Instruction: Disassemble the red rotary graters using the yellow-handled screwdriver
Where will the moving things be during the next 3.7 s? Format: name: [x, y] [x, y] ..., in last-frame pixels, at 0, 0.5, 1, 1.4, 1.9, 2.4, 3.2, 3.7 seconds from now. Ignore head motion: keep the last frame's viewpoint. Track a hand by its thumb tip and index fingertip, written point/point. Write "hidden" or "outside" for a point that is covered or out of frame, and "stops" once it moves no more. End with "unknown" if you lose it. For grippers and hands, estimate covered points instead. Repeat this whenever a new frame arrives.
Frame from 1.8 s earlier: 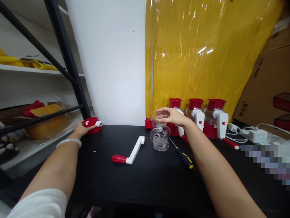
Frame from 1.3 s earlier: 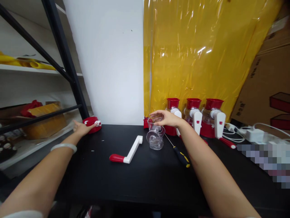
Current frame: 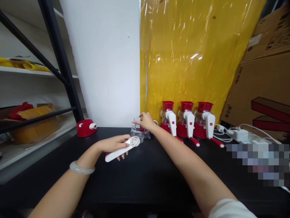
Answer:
white crank handle with red grip: [121, 150] [125, 154] [124, 152] [126, 147] [127, 149] stops
yellow and black screwdriver: [172, 154] [172, 154] [182, 149] [174, 126] [167, 139] stops
left hand: [132, 145]/[131, 145] [136, 148]/[138, 142] [134, 146]/[137, 139] [134, 136]/[131, 127] stops
right hand: [132, 123]/[139, 117] [163, 139]/[168, 140] [192, 153]/[193, 151] [184, 127]/[184, 128] [176, 141]/[178, 140] stops

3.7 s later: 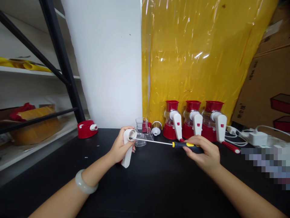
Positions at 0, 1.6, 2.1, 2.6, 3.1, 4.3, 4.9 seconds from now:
white crank handle with red grip: [127, 152] [127, 139] [125, 139] [124, 139] [125, 139] [125, 139] [131, 144]
left hand: [137, 140]/[132, 130] [132, 139]/[124, 131] [132, 139]/[124, 133] [132, 139]/[123, 133] [133, 139]/[123, 132] [131, 139]/[124, 132] [133, 143]/[135, 132]
right hand: [185, 146]/[186, 146] [185, 149]/[187, 147] [186, 151]/[189, 147] [187, 149]/[189, 147] [186, 149]/[188, 147] [186, 144]/[186, 143] [186, 134]/[188, 147]

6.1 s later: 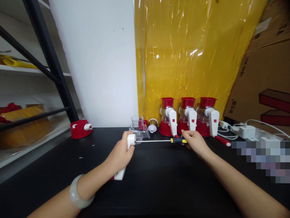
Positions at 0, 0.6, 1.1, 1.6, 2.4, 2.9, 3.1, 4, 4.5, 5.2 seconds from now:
yellow and black screwdriver: [171, 140] [171, 142] [172, 140] [171, 140] [170, 140] [172, 140] [171, 139] [168, 135] stops
left hand: [131, 145]/[133, 136] [132, 149]/[135, 141] [131, 145]/[134, 135] [134, 149]/[135, 141] [134, 152]/[136, 144] [132, 145]/[133, 136] [133, 147]/[134, 139] [132, 145]/[131, 136] stops
right hand: [180, 130]/[183, 143] [184, 135]/[184, 138] [182, 129]/[183, 140] [185, 134]/[187, 132] [182, 134]/[184, 138] [180, 130]/[183, 140] [179, 131]/[183, 138] [181, 131]/[181, 134] [187, 127]/[180, 131] [189, 128]/[185, 127]

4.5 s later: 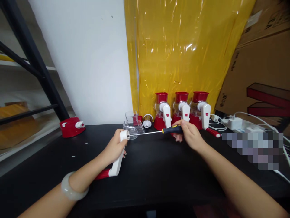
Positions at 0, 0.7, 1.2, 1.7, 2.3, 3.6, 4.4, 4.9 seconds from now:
right hand: [179, 121]/[173, 125] [181, 122]/[177, 121] [174, 129]/[176, 123] [175, 124]/[174, 127] [175, 124]/[173, 129] [172, 131]/[174, 123] [177, 123]/[173, 125] [177, 124]/[173, 126]

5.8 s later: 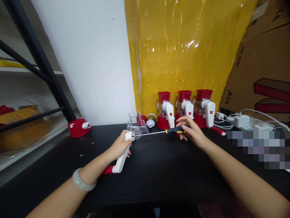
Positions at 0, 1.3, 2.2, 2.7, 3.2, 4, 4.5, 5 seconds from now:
right hand: [181, 125]/[178, 122] [182, 121]/[179, 127] [186, 121]/[180, 118] [185, 120]/[178, 123] [183, 120]/[179, 126] [186, 121]/[180, 122] [190, 118]/[182, 121] [186, 121]/[180, 122]

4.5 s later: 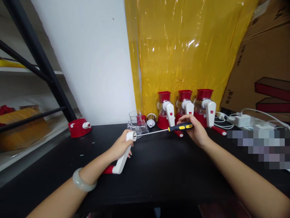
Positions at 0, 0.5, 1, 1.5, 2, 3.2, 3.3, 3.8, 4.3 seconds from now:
right hand: [191, 118]/[182, 120] [187, 121]/[181, 122] [186, 120]/[180, 120] [183, 119]/[179, 124] [183, 119]/[178, 123] [178, 122]/[178, 123] [178, 124]/[180, 122] [181, 123]/[179, 123] [183, 120]/[180, 122]

